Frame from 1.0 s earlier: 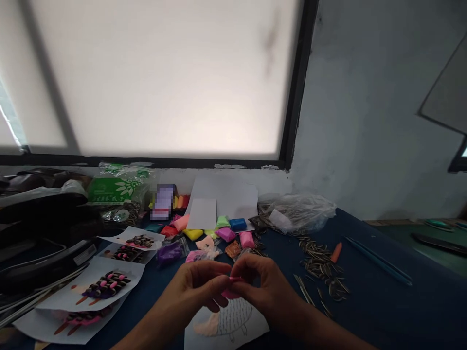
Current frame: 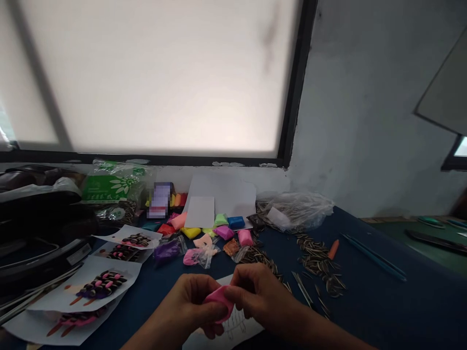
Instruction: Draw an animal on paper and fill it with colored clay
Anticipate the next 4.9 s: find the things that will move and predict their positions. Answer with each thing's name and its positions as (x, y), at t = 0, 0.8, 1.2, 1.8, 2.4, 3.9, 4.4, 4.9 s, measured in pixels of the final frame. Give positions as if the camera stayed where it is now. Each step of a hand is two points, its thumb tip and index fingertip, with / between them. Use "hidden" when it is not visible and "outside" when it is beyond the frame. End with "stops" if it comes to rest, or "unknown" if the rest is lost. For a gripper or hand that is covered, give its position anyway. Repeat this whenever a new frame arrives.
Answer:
flattened lump of pink clay: (220, 303) (215, 300) (216, 298) (230, 275) (222, 273) (228, 278) (233, 279) (237, 276)
left hand: (235, 307)/(228, 306) (229, 278)/(227, 296) (228, 280)/(230, 287) (243, 261)/(238, 272) (238, 255)/(231, 269) (236, 288)/(224, 271) (235, 291)/(224, 295) (230, 288)/(233, 291)
right hand: (220, 287)/(230, 300) (217, 298)/(225, 308) (215, 288)/(228, 304) (236, 262)/(225, 270) (228, 257)/(215, 257) (222, 266)/(230, 279) (221, 273)/(230, 282) (223, 271)/(233, 279)

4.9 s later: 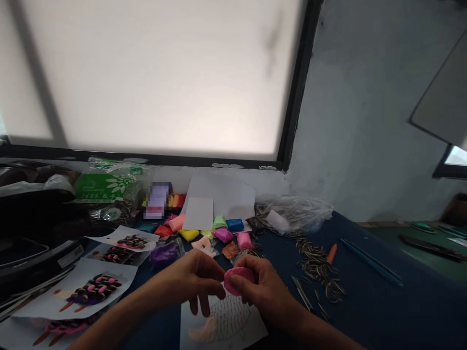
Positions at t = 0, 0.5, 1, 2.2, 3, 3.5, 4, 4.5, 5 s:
flattened lump of pink clay: (238, 281) (241, 280) (239, 286) (234, 295) (238, 299) (231, 290) (230, 287) (229, 283) (227, 279)
left hand: (230, 293)/(232, 296) (229, 285)/(237, 296) (238, 281)/(225, 296) (234, 310)/(228, 312) (240, 310)/(235, 317) (238, 291)/(229, 293) (238, 290)/(230, 291) (239, 285)/(229, 289) (234, 269)/(227, 286)
right hand: (224, 276)/(233, 284) (227, 271)/(231, 281) (223, 288)/(231, 283) (223, 281)/(230, 292) (226, 279)/(231, 290) (225, 269)/(236, 286) (226, 268)/(237, 285) (228, 262)/(235, 279) (224, 277)/(230, 289)

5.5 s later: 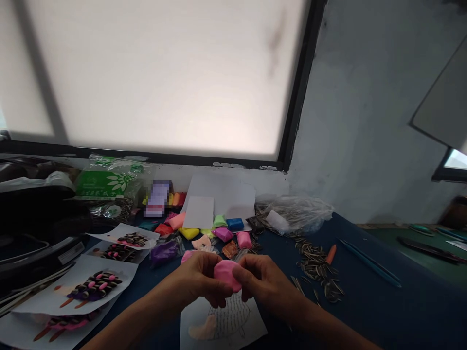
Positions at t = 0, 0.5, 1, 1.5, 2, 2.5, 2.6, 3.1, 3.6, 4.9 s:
flattened lump of pink clay: (228, 276) (228, 278) (228, 294) (225, 302) (220, 304) (226, 312) (228, 313) (225, 295) (222, 297) (216, 303)
left hand: (239, 291)/(234, 282) (238, 290)/(232, 291) (235, 283)/(223, 310) (231, 314)/(218, 314) (228, 315)/(213, 316) (231, 308)/(216, 323) (231, 318)/(218, 326) (235, 309)/(230, 320) (232, 301)/(232, 314) (227, 281)/(226, 297)
right hand: (226, 271)/(234, 284) (225, 271)/(231, 279) (222, 284)/(230, 291) (225, 286)/(232, 295) (218, 293)/(225, 297) (218, 293)/(223, 300) (220, 294)/(224, 301) (225, 265)/(227, 287) (226, 276)/(226, 290) (220, 281)/(222, 293)

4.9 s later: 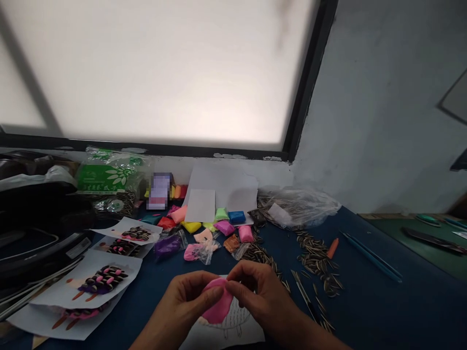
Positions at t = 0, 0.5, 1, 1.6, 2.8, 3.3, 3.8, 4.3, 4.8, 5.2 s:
flattened lump of pink clay: (217, 301) (214, 306) (213, 302) (211, 302) (214, 311) (212, 311) (212, 316) (215, 291) (215, 290) (219, 301)
left hand: (227, 283)/(227, 294) (224, 280)/(224, 287) (220, 274)/(218, 289) (219, 271)/(216, 285) (222, 282)/(218, 297) (221, 284)/(222, 292) (223, 284)/(222, 287) (223, 291)/(216, 285) (222, 291)/(218, 281) (220, 313)/(222, 280)
right hand: (220, 281)/(223, 290) (221, 288)/(224, 300) (219, 283)/(229, 301) (213, 291)/(223, 311) (222, 285)/(222, 291) (220, 291)/(224, 299) (218, 294)/(222, 303) (215, 285)/(227, 294) (210, 299)/(216, 310) (217, 291)/(222, 290)

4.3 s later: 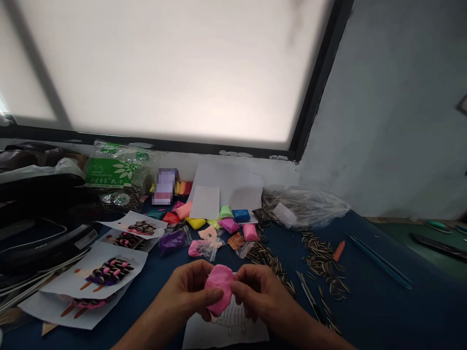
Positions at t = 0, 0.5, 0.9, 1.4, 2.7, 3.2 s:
flattened lump of pink clay: (220, 289) (221, 288) (225, 299) (232, 289) (236, 301) (234, 304)
left hand: (230, 290)/(221, 283) (228, 289)/(223, 278) (226, 312)/(227, 278) (221, 279)/(221, 272) (199, 299)/(216, 278) (195, 322)/(223, 288)
right hand: (222, 283)/(232, 292) (217, 297)/(222, 307) (224, 289)/(228, 288) (228, 280)/(235, 287) (236, 287)/(241, 292) (234, 292)/(239, 297)

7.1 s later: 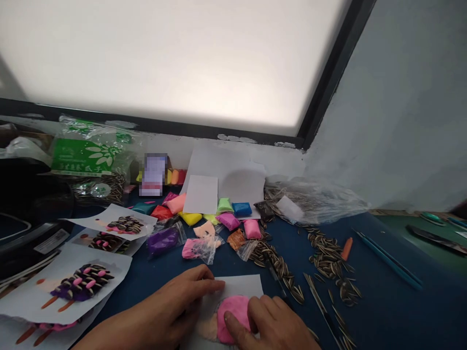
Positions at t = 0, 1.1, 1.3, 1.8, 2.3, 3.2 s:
left hand: (196, 314)/(228, 292) outside/(231, 293) (203, 346)/(232, 294) (203, 347)/(232, 297) (207, 348)/(232, 297) (212, 341)/(236, 298)
right hand: (236, 329)/(228, 316) (231, 330)/(226, 316) (229, 323)/(225, 320) (232, 337)/(229, 307) (222, 332)/(228, 302) (236, 320)/(234, 325)

